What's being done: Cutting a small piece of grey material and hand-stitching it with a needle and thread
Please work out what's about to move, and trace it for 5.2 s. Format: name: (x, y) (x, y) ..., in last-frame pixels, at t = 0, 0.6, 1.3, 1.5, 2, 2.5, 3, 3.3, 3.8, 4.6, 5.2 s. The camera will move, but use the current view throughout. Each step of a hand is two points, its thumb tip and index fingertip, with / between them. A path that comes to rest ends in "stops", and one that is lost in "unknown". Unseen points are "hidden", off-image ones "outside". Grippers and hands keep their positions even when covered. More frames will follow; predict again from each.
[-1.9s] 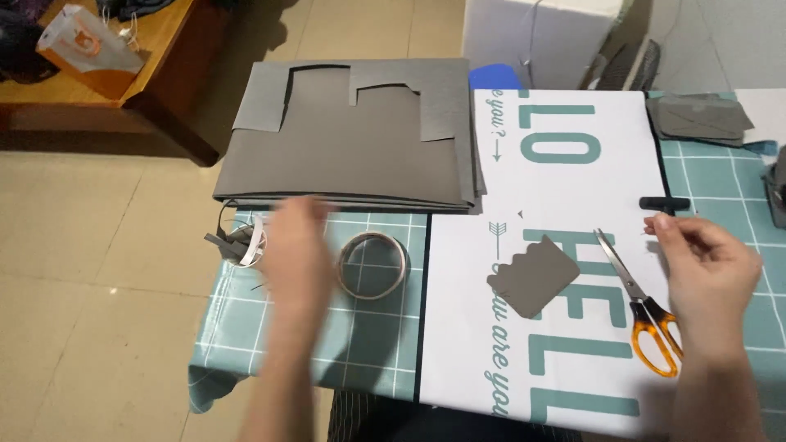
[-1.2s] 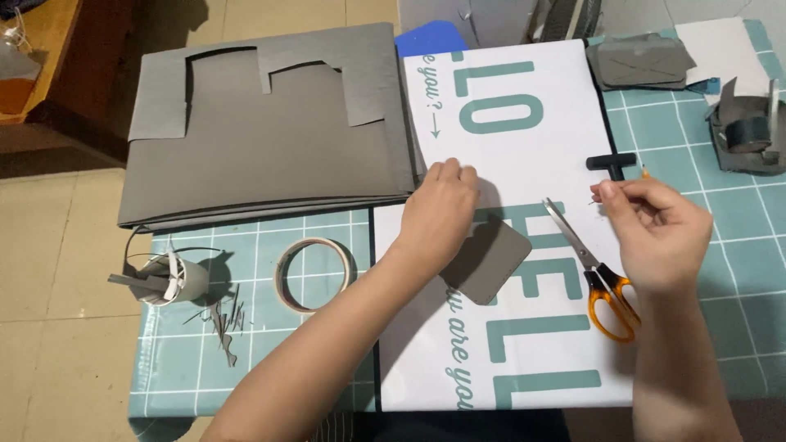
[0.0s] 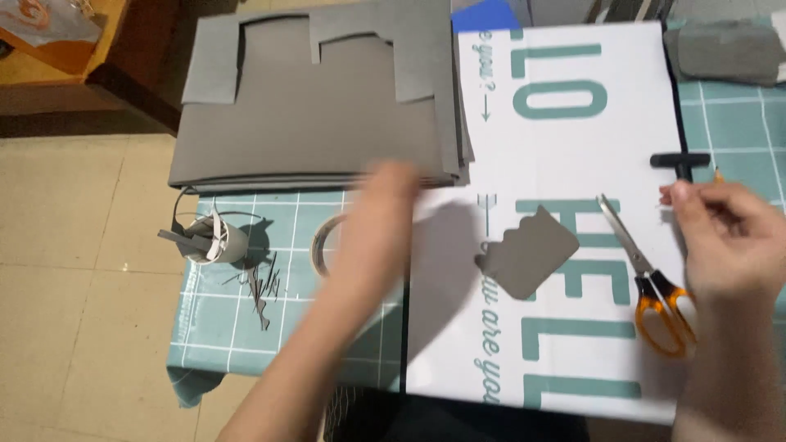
sewing needle: (664, 207) (663, 207) (653, 209) (650, 209) (651, 206) hidden hidden hidden (637, 193) (545, 170) (534, 178)
bunch of thin grey trimmings: (262, 290) (262, 290) (273, 269) (269, 267) (162, 218) (191, 219) (206, 207) stops
left hand: (404, 186)/(420, 201) (210, 267)/(210, 278) (264, 283)/(264, 285) (259, 280)/(255, 287) (166, 230)/(168, 231) (192, 225)/(190, 226) (194, 235)/(200, 226) (190, 232)/(178, 224) (489, 220)/(501, 217) (533, 181)/(530, 176) (522, 179)/(511, 192)
right hand: (682, 186)/(685, 196) (680, 189)/(680, 194) (664, 189)/(660, 192) (657, 190)/(656, 191) (661, 184)/(651, 189) (666, 188)/(656, 191) (669, 189)/(657, 193) (662, 183)/(666, 195) (617, 208)/(615, 190) outside outside

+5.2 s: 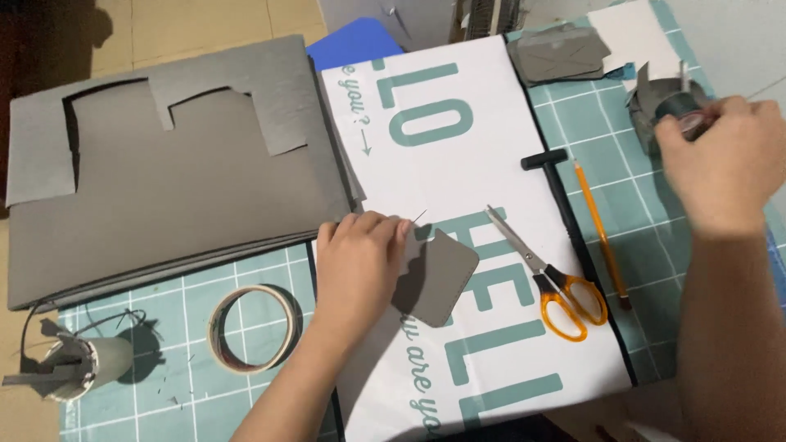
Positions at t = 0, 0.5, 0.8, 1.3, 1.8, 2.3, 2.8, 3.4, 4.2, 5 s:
spool of dark green thread: (679, 115) (429, 223) (431, 224) (417, 234) (418, 238) (361, 203) (368, 250) (379, 293) stops
left hand: (404, 225)/(400, 236) (385, 230)/(401, 200) (428, 258)/(409, 211) (411, 242)/(407, 234) (399, 229)/(414, 249) (368, 224)/(348, 198) (379, 269)/(364, 219) (390, 216)/(384, 225) (393, 230)/(402, 221) (411, 217)/(409, 207)
right hand: (671, 119)/(712, 111) (453, 220)/(433, 210) (464, 207)/(434, 228) (445, 268)/(419, 206) (439, 260)/(426, 218) (478, 203)/(478, 197) (566, 119)/(566, 121) (519, 191)/(522, 189) (509, 186)/(514, 186) (499, 178)/(491, 176)

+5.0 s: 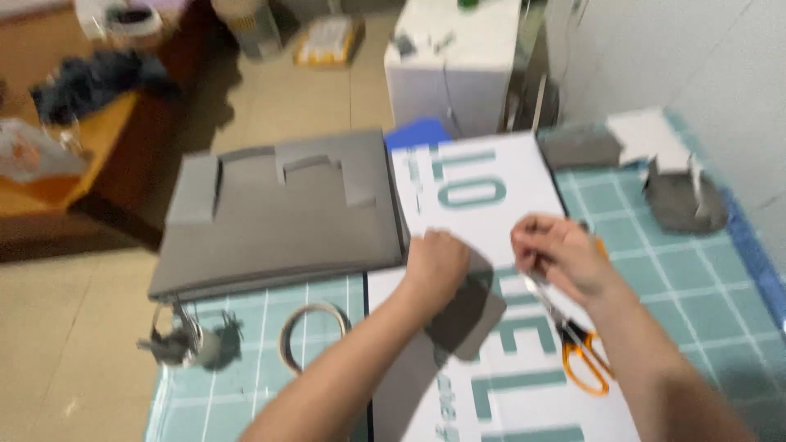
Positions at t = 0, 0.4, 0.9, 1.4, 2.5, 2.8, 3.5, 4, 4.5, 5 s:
sewing needle: hidden hidden (418, 253) (445, 266) (449, 260) (443, 252) (443, 249) (429, 260) (452, 282) (458, 287)
left hand: (447, 265)/(447, 257) (437, 255)/(438, 255) (414, 245)/(410, 250) (436, 269)/(439, 264) (444, 264)/(442, 267) (440, 260)/(437, 265) (441, 258)/(440, 256) (438, 270)/(438, 266) (447, 292)/(447, 287) (453, 296)/(451, 288)
right hand: (519, 236)/(513, 234) (495, 247)/(496, 251) (429, 253)/(428, 255) (460, 270)/(457, 271) (453, 258)/(449, 242) (449, 260)/(446, 260) (449, 261)/(448, 254) (455, 261)/(456, 259) (461, 287)/(470, 283) (461, 285)/(472, 281)

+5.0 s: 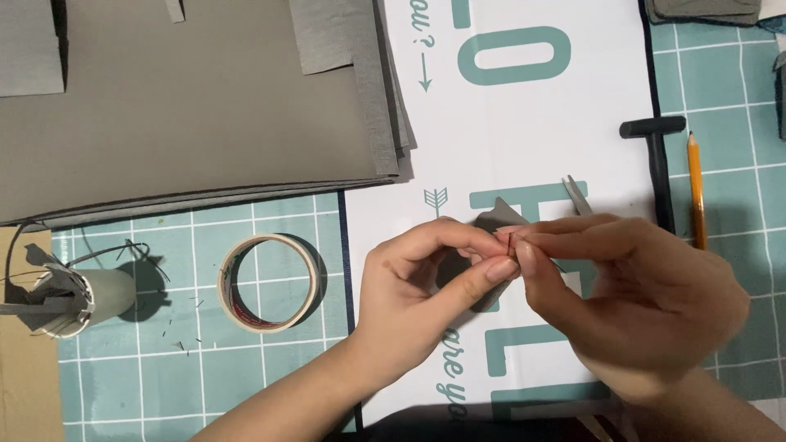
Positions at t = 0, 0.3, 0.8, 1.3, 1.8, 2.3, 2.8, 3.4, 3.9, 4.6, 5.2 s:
spool of dark green thread: (452, 268) (452, 268) (452, 268) (452, 268) (452, 268) (452, 268) (452, 268) (452, 268) (437, 248) (442, 219) (431, 258)
sewing needle: (510, 244) (510, 245) (513, 244) (518, 251) (489, 224) (488, 241) (500, 258) (541, 266) (567, 226) (553, 247) hidden
left hand: (506, 269)/(502, 253) (506, 267)/(502, 251) (509, 267)/(503, 254) (511, 268)/(506, 262) (485, 251)/(473, 202) (482, 250)/(481, 260) (341, 185)/(361, 182) (401, 195)/(409, 209) (428, 212)/(435, 214) (447, 207)/(442, 217) (413, 237)/(415, 246)
right hand: (517, 245)/(541, 243) (515, 248)/(539, 243) (515, 244)/(539, 251) (523, 243)/(540, 242) (507, 241)/(495, 230) (489, 247)/(474, 252) (510, 279)/(510, 278) (547, 280)/(540, 266) (561, 238)/(565, 237) (544, 265)/(554, 264) (582, 291)/(589, 310)

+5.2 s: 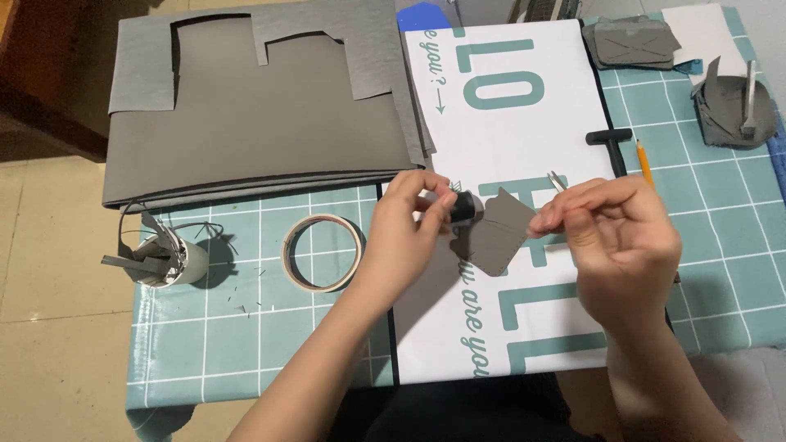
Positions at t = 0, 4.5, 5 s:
spool of dark green thread: (461, 206) hidden (242, 194)

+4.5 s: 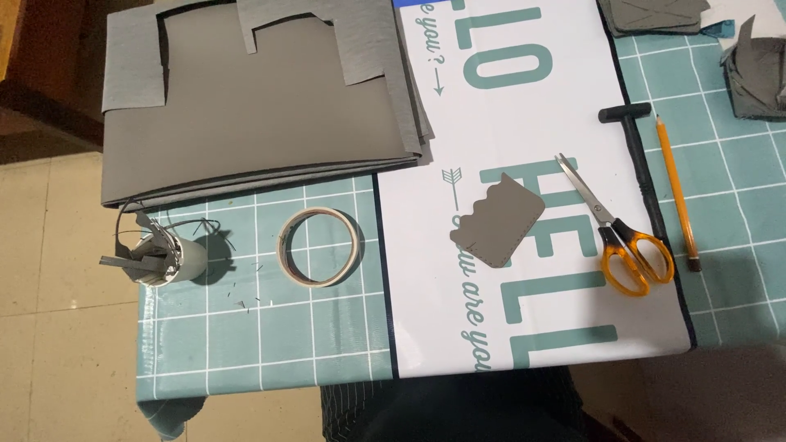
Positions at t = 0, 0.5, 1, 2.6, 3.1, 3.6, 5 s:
spool of dark green thread: hidden (219, 181) (435, 201) (436, 197) (436, 197) (436, 197) (452, 238)

